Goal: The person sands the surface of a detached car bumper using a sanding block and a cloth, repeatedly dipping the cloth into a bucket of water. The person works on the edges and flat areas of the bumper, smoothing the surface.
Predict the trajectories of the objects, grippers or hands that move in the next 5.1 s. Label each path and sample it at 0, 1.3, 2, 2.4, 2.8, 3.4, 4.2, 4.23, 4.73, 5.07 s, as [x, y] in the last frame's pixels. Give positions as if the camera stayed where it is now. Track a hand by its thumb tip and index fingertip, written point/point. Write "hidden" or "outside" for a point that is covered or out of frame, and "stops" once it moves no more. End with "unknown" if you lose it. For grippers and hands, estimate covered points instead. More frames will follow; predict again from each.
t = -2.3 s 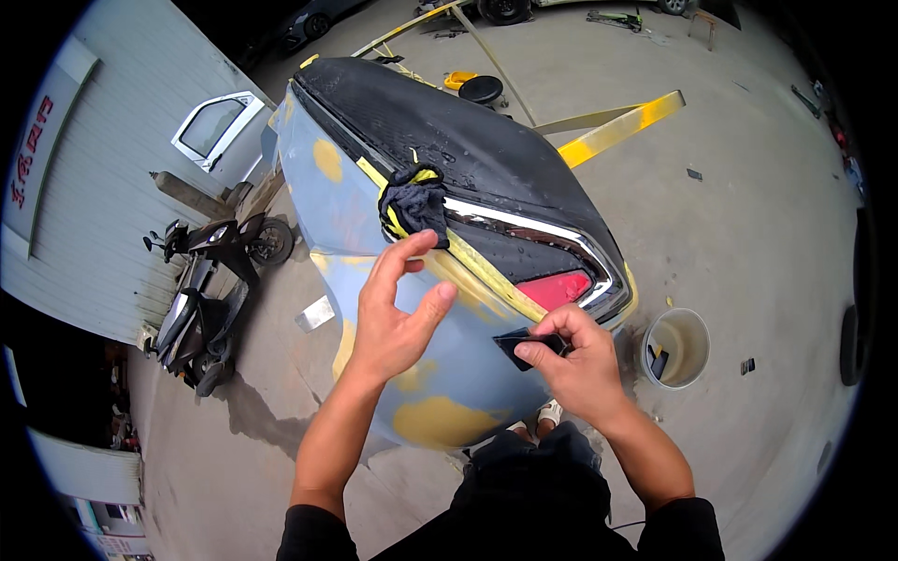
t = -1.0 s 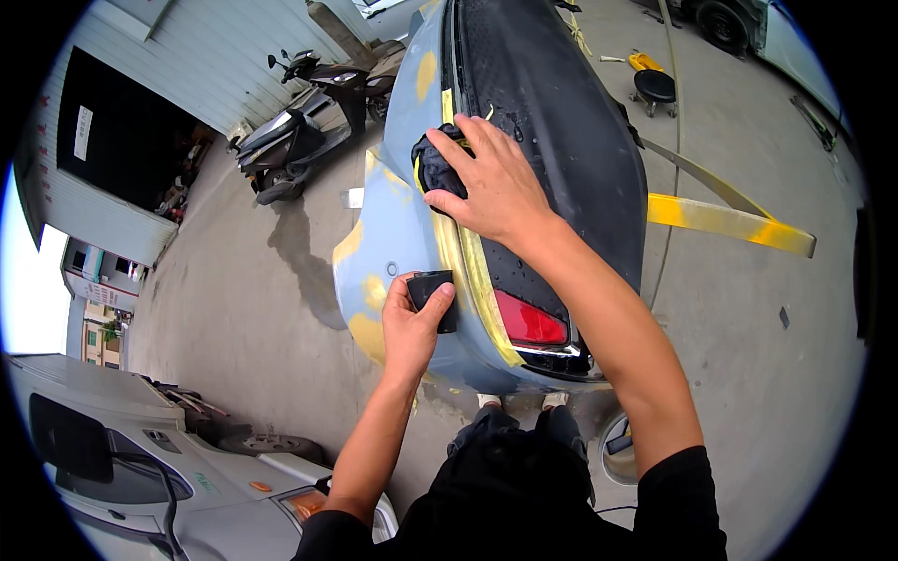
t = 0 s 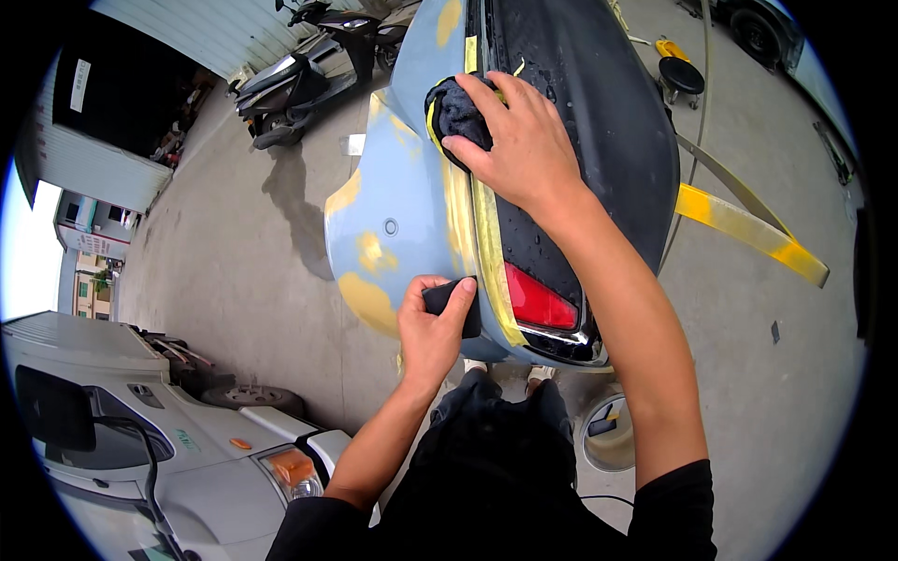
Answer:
black sanding block: [453, 306] [445, 245] [445, 259] [448, 245] [449, 272] [446, 248] [434, 187] [435, 176] [422, 295] [454, 211]
left hand: [469, 278]/[455, 289] [469, 228]/[460, 239] [469, 236]/[459, 248] [465, 223]/[452, 230] [472, 256]/[457, 263] [465, 229]/[452, 235] [458, 180]/[446, 187] [457, 164]/[444, 172] [442, 275]/[426, 278] [438, 221]/[445, 216]
right hand: [457, 139]/[466, 79] [458, 143]/[464, 82] [454, 143]/[462, 83] [458, 139]/[464, 80] [457, 141]/[464, 81] [459, 145]/[462, 87] [465, 144]/[464, 89] [464, 147]/[463, 91] [467, 142]/[465, 87] [476, 138]/[474, 85]

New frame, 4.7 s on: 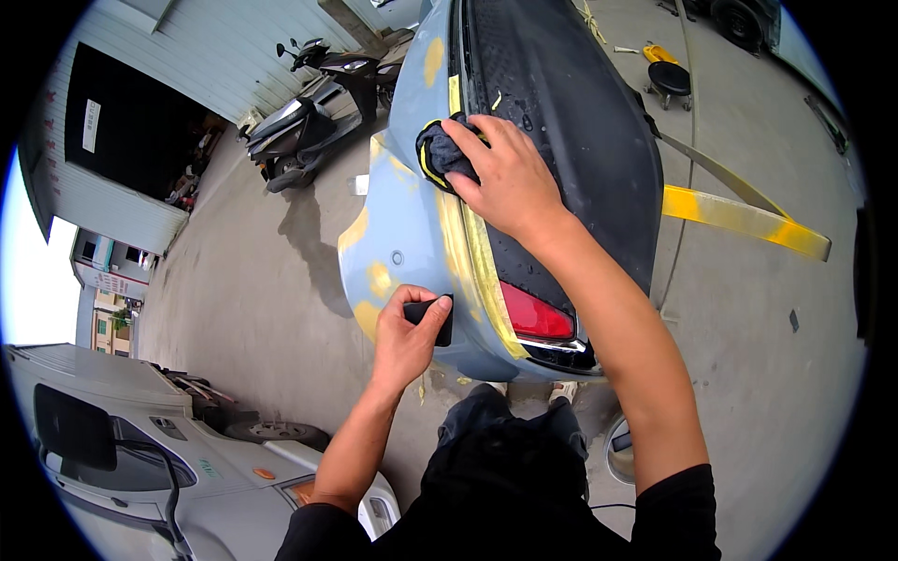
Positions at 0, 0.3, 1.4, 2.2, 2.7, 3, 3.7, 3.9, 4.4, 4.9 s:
black sanding block: [429, 318] [451, 239] [461, 219] [453, 230] [448, 186] [449, 185] [447, 180] [458, 219] hidden hidden
dark gray and yellow cloth: [449, 153] [452, 153] [454, 152] [453, 151] [458, 145] [459, 145] [467, 139] [467, 139] [478, 126] [485, 125]
left hand: [447, 298]/[433, 303] [438, 249]/[443, 244] [436, 266]/[475, 260] [440, 276]/[481, 273] [435, 240]/[471, 227] [436, 242]/[470, 227] [440, 235]/[474, 221] [445, 268]/[478, 262] [432, 185]/[464, 174] [433, 162]/[462, 149]
right hand: [458, 175]/[449, 125] [465, 171]/[457, 122] [465, 169]/[465, 119] [462, 169]/[462, 120] [469, 166]/[466, 116] [469, 164]/[468, 116] [481, 154]/[488, 113] [482, 153]/[490, 112] [492, 142]/[503, 103] [500, 137]/[514, 102]

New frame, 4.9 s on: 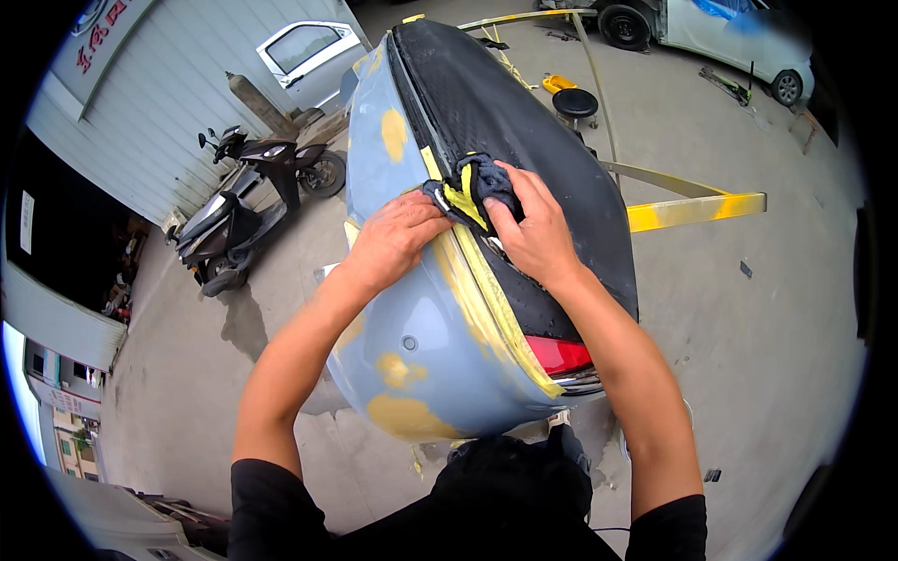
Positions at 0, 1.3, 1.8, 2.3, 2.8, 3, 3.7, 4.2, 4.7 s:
black sanding block: hidden [476, 324] [482, 336] [490, 348] [469, 314] [499, 360] hidden hidden hidden
dark gray and yellow cloth: [476, 192] [476, 187] [471, 189] [473, 189] [478, 188] [474, 190] [435, 234] [516, 391] [508, 217]
left hand: [420, 237]/[450, 219] [474, 366]/[509, 352] [479, 373]/[512, 359] [489, 383]/[521, 374] [478, 358]/[506, 343] [497, 392]/[524, 376] [386, 308]/[392, 293] [413, 325]/[421, 313] [467, 342]/[490, 331]
right hand: [494, 201]/[499, 165] [491, 193]/[500, 160] [488, 195]/[495, 162] [488, 196]/[496, 162] [495, 194]/[502, 161] [492, 196]/[499, 162] [430, 260]/[438, 225] [517, 412]/[528, 391] [500, 233]/[527, 188]

